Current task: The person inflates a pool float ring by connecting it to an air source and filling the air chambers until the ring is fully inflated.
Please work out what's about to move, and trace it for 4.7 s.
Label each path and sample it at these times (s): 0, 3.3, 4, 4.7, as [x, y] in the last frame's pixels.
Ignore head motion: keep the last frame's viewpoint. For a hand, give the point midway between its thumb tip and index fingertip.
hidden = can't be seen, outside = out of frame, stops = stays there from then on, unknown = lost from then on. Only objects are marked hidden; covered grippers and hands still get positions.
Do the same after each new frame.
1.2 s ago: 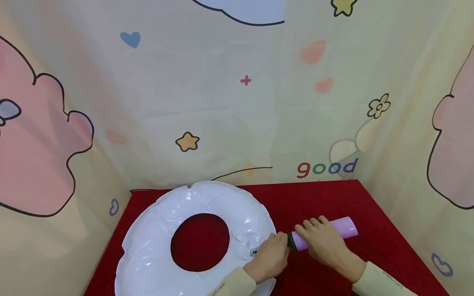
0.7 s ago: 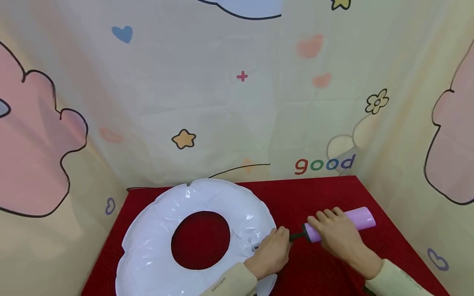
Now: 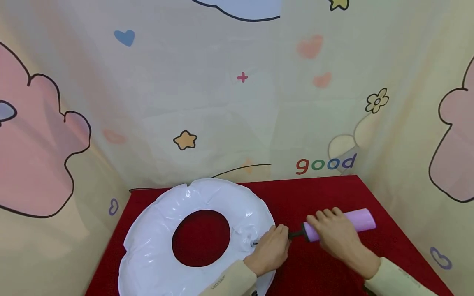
white inflatable pool ring: [161, 238] [152, 236] stops
purple hand air pump: [326, 228] [339, 217] stops
right hand: [316, 224] [324, 215] [321, 215] [319, 218]

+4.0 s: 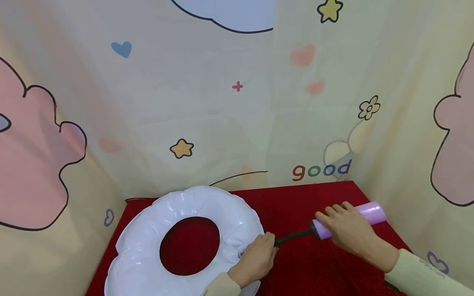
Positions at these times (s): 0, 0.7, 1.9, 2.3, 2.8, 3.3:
purple hand air pump: [333, 224] [335, 224] [335, 218] [310, 233] [309, 226] [331, 214]

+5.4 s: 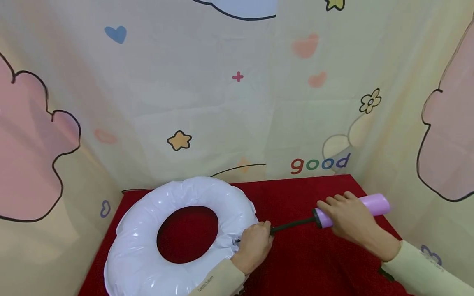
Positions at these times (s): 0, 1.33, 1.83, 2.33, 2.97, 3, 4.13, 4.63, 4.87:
purple hand air pump: [335, 214] [328, 209] [300, 223] [318, 219] [330, 212] [326, 216] [309, 224] [310, 219] [307, 221]

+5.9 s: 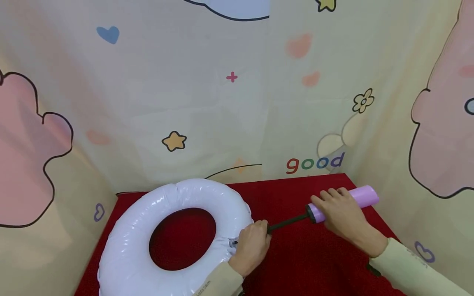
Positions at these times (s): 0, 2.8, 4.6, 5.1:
purple hand air pump: [328, 208] [326, 211] [307, 219] [308, 221]
right hand: [313, 207] [310, 209] [295, 216] [295, 216]

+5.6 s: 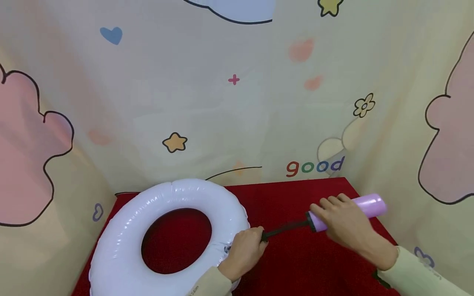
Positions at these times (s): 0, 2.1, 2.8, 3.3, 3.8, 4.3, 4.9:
white inflatable pool ring: [130, 241] [135, 241] [137, 240] [139, 238] [141, 238] [134, 237] [124, 238]
purple hand air pump: [330, 216] [320, 224] [328, 214] [313, 222] [301, 227] [314, 219] [321, 209]
right hand: [313, 214] [307, 220] [310, 213] [300, 219] [291, 222] [302, 214] [304, 211]

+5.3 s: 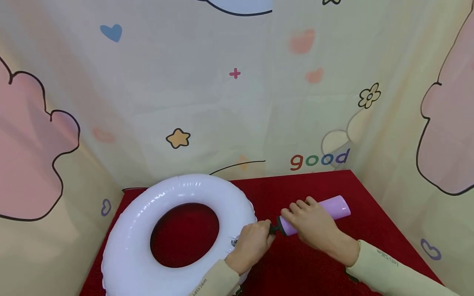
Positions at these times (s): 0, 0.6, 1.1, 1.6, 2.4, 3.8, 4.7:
purple hand air pump: [304, 220] [303, 225] [320, 216] [321, 210] [328, 204] [323, 210] [312, 222]
right hand: [292, 216] [293, 217] [308, 210] [308, 209] unknown

